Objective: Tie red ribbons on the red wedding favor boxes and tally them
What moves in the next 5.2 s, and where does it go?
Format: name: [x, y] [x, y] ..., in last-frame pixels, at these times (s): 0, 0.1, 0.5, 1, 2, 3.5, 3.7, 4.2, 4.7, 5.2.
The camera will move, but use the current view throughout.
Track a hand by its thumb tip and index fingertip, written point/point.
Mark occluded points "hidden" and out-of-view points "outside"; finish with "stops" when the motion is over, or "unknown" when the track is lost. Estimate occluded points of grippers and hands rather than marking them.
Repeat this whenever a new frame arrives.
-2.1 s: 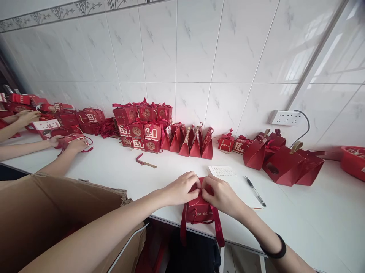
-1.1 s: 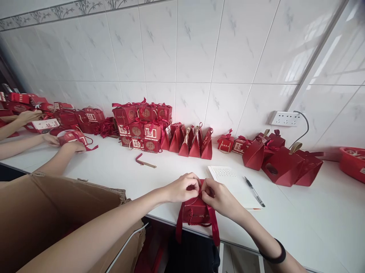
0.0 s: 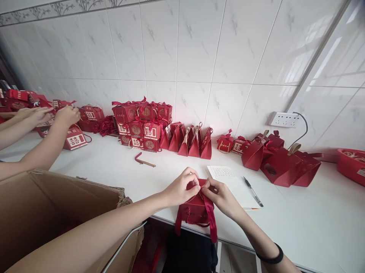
red favor box with cord handles: [195, 206] [193, 206] [193, 203] [193, 204] [194, 203] [191, 201] [188, 201] [187, 201] [188, 200] [187, 203]
red satin ribbon: [201, 190] [200, 190] [199, 189] [197, 190] [194, 183] [190, 181] [191, 182] [194, 187] [196, 191] [193, 191]
left hand: [198, 187]/[196, 190] [197, 193]/[193, 192] [194, 175]/[192, 186] [192, 194]/[191, 193] [188, 169]/[187, 180] [170, 151]/[177, 165] [173, 151]/[178, 166] [181, 177]/[181, 179] [169, 175]/[171, 179] [172, 177]/[174, 180]
right hand: [202, 187]/[207, 195] [201, 188]/[207, 196] [204, 187]/[207, 196] [201, 188]/[205, 197] [202, 189]/[207, 196] [200, 186]/[201, 187] [207, 181]/[209, 181] [234, 184]/[226, 183] [259, 215]/[246, 210] [204, 207]/[202, 211]

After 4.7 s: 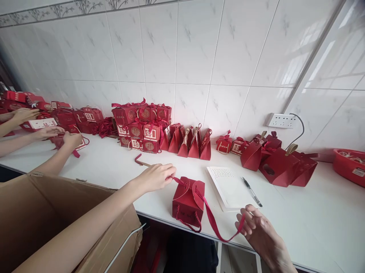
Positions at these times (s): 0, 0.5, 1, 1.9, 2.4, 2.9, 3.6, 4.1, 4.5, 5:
red satin ribbon: [197, 193] [194, 192] [195, 192] [201, 184] [208, 179] [199, 186] [196, 186] [199, 186] [194, 172] [193, 151]
left hand: [170, 176]/[171, 181] [173, 179]/[174, 181] [164, 172]/[167, 174] [160, 159]/[163, 160] [178, 154]/[174, 152] [164, 156]/[164, 152] [169, 173]/[170, 176] [178, 155]/[179, 149] [177, 145]/[172, 139] [189, 145]/[191, 142]
right hand: [259, 216]/[246, 211] [205, 209]/[203, 213] [230, 201]/[226, 205] [232, 155]/[226, 155] [227, 151]/[222, 146] [235, 155]/[229, 163] [240, 166]/[242, 172] [232, 168]/[232, 172] [210, 149]/[209, 158] [199, 141]/[200, 155]

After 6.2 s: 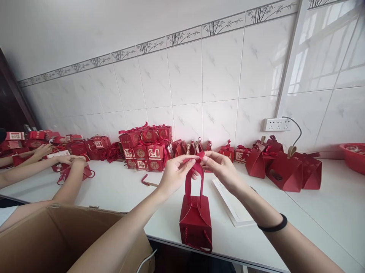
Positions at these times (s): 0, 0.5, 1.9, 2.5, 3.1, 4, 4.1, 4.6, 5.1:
red favor box with cord handles: [196, 221] [195, 221] [195, 219] [197, 219] [197, 219] [201, 219] [201, 220] [205, 221] [205, 222]
red satin ribbon: [197, 164] [191, 166] [196, 168] [198, 190] [198, 203] [201, 206] [201, 206] [204, 209] [203, 210]
left hand: [196, 160]/[199, 158] [191, 156]/[193, 156] [192, 162]/[195, 162] [170, 177]/[169, 181] [163, 189]/[161, 192] [192, 201]/[184, 210] [193, 204]/[182, 211] [192, 214]/[183, 218] [191, 213]/[180, 217]
right hand: [201, 157]/[199, 160] [200, 174]/[196, 175] [202, 162]/[200, 160] [239, 186]/[240, 186] [257, 211]/[256, 210] [225, 201]/[225, 218] [217, 202]/[217, 221] [216, 208]/[221, 216] [218, 209]/[223, 216]

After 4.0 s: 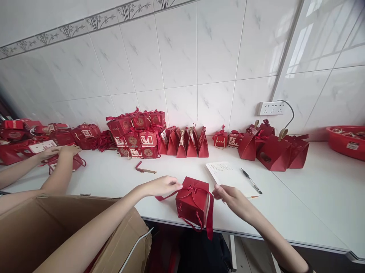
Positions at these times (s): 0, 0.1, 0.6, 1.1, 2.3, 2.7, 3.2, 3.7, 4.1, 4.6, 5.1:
left hand: [184, 185]/[177, 193] [185, 188]/[174, 194] [184, 197]/[175, 200] [183, 197]/[172, 200] [185, 194]/[174, 198] [186, 193]/[173, 199] [186, 188]/[178, 193] [185, 183]/[186, 190] [190, 178]/[195, 183] [192, 180]/[194, 179] [189, 181]/[190, 183]
right hand: [216, 184]/[215, 198] [208, 184]/[208, 202] [207, 190]/[212, 197] [209, 191]/[214, 197] [212, 192]/[217, 200] [210, 188]/[215, 197] [192, 185]/[194, 194] [190, 186]/[187, 188] [192, 189]/[190, 195] [189, 191]/[187, 194] [192, 188]/[193, 189]

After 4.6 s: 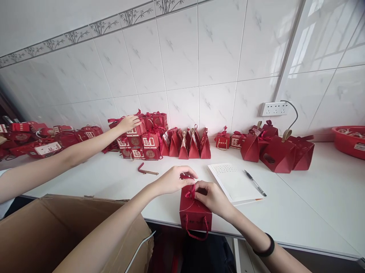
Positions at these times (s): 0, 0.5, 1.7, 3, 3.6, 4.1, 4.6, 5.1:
left hand: [195, 181]/[197, 180] [192, 183]/[193, 184] [189, 184]/[188, 186] [192, 191]/[194, 188] [190, 182]/[194, 188] [189, 183]/[192, 188] [191, 186]/[189, 190] [191, 188]/[186, 192]
right hand: [192, 193]/[190, 196] [195, 189]/[196, 190] [195, 187]/[194, 190] [195, 187]/[196, 189] [196, 188]/[196, 189] [196, 187]/[196, 191] [196, 189]/[193, 189] [196, 187]/[193, 193]

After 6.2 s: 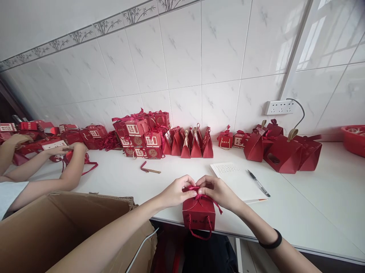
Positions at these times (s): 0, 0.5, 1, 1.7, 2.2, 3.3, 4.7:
left hand: [199, 193]/[195, 189] [200, 188]/[195, 190] [199, 190]/[195, 189] [190, 188]/[192, 187] [188, 191]/[186, 196] [188, 201]/[188, 201] [191, 197]/[184, 200]
right hand: [197, 191]/[196, 189] [199, 189]/[196, 188] [201, 199]/[199, 199] [211, 194]/[203, 197] [214, 194]/[207, 197] [202, 186]/[213, 204] [207, 193]/[211, 205]

